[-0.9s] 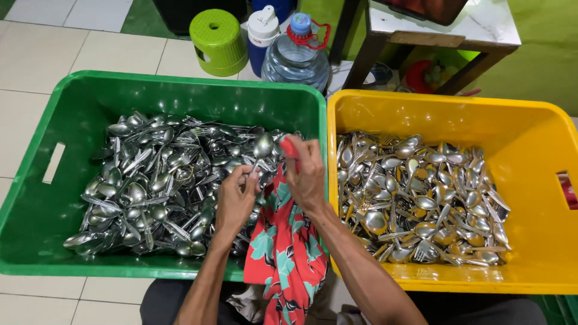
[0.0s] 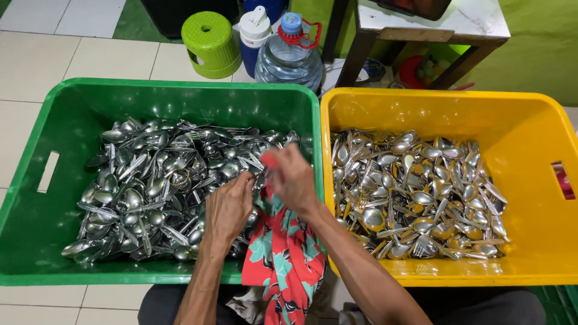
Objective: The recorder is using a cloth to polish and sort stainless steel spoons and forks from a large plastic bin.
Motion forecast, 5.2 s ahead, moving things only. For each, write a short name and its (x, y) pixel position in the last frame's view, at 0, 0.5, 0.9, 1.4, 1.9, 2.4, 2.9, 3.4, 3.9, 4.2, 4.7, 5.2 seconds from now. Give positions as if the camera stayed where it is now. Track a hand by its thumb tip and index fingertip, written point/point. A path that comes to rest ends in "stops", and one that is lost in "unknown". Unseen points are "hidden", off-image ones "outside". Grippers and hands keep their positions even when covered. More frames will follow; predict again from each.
red floral cloth: (284, 248) (283, 249) (283, 250) (282, 248) (280, 242) (279, 247) (276, 255) (273, 254) (278, 245) (280, 254) (281, 257) (281, 250)
stainless steel spoon: (257, 177) (263, 162) (260, 168) (257, 177) (250, 152) (267, 166) (222, 171) (215, 163) (210, 153) (259, 176) (260, 180) (273, 170)
left hand: (246, 181)/(251, 181) (247, 179)/(258, 181) (245, 179)/(253, 176) (255, 181)/(262, 177) (246, 172)/(247, 173) (259, 181)/(255, 190) (206, 156)/(225, 166) (208, 156)/(222, 157) (211, 165)/(227, 162) (252, 181)/(262, 190) (260, 186)/(262, 187) (263, 182)/(270, 180)
right hand: (274, 161)/(266, 153) (279, 159)/(276, 149) (273, 160)/(271, 148) (271, 161)/(268, 151) (274, 159)/(277, 163) (265, 165)/(268, 159) (239, 198)/(240, 188) (236, 196)/(240, 184) (273, 172)/(265, 157) (270, 169)/(264, 156) (271, 169)/(262, 158) (268, 168)/(271, 170)

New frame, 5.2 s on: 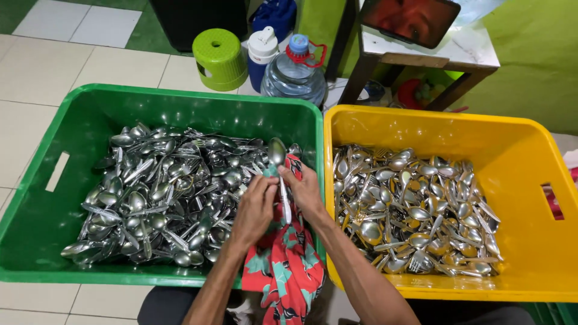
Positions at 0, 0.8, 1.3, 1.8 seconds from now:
red floral cloth: (284, 253) (283, 263) (270, 274) (263, 288)
stainless steel spoon: (281, 175) (208, 179) hidden hidden
left hand: (271, 185)/(278, 184) (169, 157)/(180, 154) (271, 150)/(275, 133) (179, 230)/(181, 225)
right hand: (276, 172)/(279, 175) (258, 205)/(263, 210) (264, 225)/(262, 215) (262, 219)/(260, 211)

